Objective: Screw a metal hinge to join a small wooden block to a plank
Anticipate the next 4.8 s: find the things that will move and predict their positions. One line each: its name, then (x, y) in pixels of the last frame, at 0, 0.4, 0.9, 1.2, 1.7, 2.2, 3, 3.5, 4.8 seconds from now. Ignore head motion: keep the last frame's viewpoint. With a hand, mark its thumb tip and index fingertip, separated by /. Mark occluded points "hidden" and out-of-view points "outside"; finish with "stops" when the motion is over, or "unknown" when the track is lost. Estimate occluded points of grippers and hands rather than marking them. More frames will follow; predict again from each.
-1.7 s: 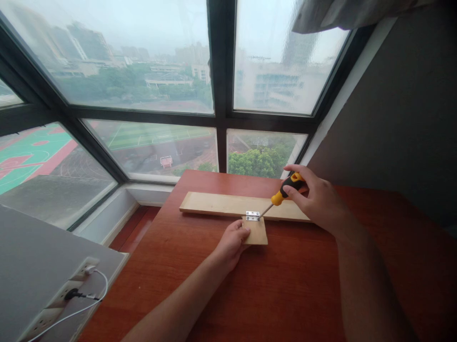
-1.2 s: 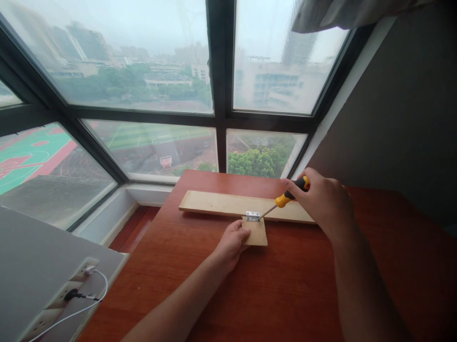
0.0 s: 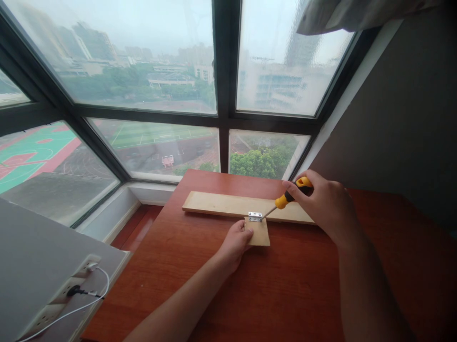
yellow and black screwdriver: (283, 199) (283, 202) (284, 200) (275, 201) (276, 200) (268, 202) (268, 201) (269, 201) (275, 199)
right hand: (286, 184)/(298, 187) (283, 189)/(293, 188) (286, 186)/(298, 187) (279, 189)/(286, 186) (280, 187)/(289, 185) (272, 199)/(268, 180) (275, 195)/(273, 175) (275, 193)/(273, 176) (278, 185)/(284, 179)

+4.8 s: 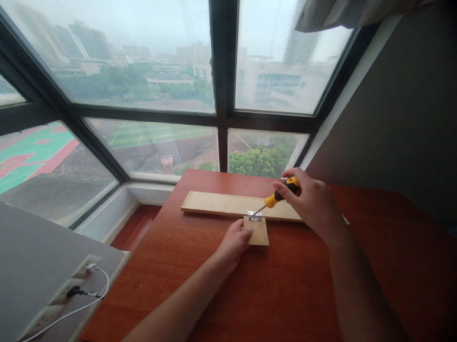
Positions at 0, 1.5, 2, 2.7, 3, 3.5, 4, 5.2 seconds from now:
yellow and black screwdriver: (273, 199) (275, 204) (272, 206) (271, 206) (269, 205) (265, 201) (263, 194) (291, 226)
left hand: (257, 230)/(256, 223) (255, 231)/(256, 223) (256, 230)/(257, 223) (257, 230)/(257, 224) (258, 230)/(257, 224) (257, 230)/(256, 223) (258, 230)/(257, 224) (245, 224)/(246, 226)
right hand: (276, 184)/(282, 178) (278, 185)/(288, 195) (272, 191)/(286, 196) (272, 195)/(281, 192) (275, 203)/(268, 185) (267, 196)/(268, 175) (261, 188)/(267, 169) (290, 228)/(288, 229)

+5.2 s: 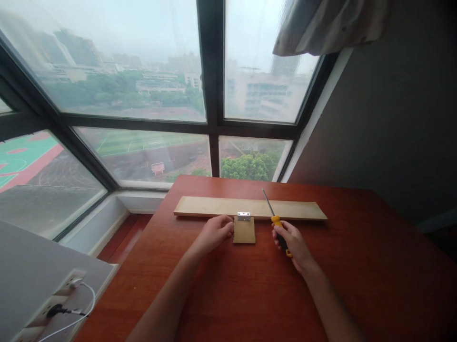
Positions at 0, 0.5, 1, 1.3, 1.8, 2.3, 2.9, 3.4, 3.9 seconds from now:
small wooden block with hinge: (244, 230) (244, 230) (246, 229) (250, 222) (245, 204) (251, 211) (248, 229) stops
left hand: (235, 224)/(236, 227) (224, 224)/(231, 218) (232, 229)/(240, 222) (237, 223)/(242, 217) (240, 201)/(236, 203) (243, 209)/(243, 210) (236, 236)/(243, 222) (223, 229)/(228, 213) (225, 227)/(230, 210)

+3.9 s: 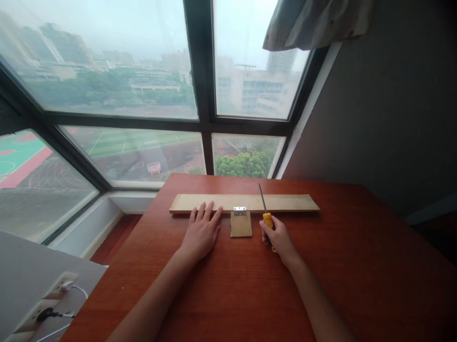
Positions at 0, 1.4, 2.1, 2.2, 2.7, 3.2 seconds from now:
yellow and black screwdriver: (268, 219) (294, 210) (290, 207) stops
small wooden block with hinge: (241, 224) (272, 212) (275, 210) stops
long wooden plank: (244, 202) (274, 194) (277, 192) stops
left hand: (217, 225)/(222, 208) (253, 211)/(254, 197) (261, 211)/(258, 195) (261, 212)/(258, 195) (260, 211)/(257, 195) (250, 221)/(257, 213)
right hand: (260, 221)/(263, 225) (292, 215)/(292, 211) (290, 213)/(292, 207) stops

